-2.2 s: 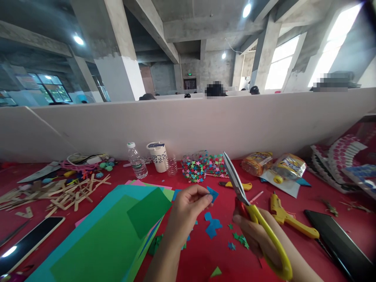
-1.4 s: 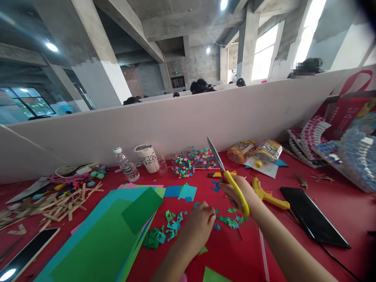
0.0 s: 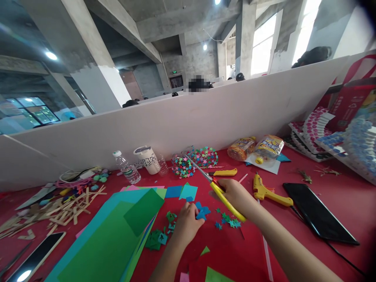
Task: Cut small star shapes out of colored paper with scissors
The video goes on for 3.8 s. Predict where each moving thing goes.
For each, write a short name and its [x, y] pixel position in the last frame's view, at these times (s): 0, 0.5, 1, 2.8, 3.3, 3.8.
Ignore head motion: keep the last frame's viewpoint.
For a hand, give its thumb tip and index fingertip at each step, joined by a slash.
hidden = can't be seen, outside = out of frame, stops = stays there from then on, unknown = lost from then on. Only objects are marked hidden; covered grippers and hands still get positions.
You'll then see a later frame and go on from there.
yellow-handled scissors: [214, 186] [217, 184] [222, 182] hidden hidden hidden
small blue paper piece: hidden [204, 190] [205, 189] [164, 177] stops
left hand: [200, 221]/[198, 217] [203, 187]/[202, 189] [207, 193]/[208, 202] [166, 182]/[168, 191] stops

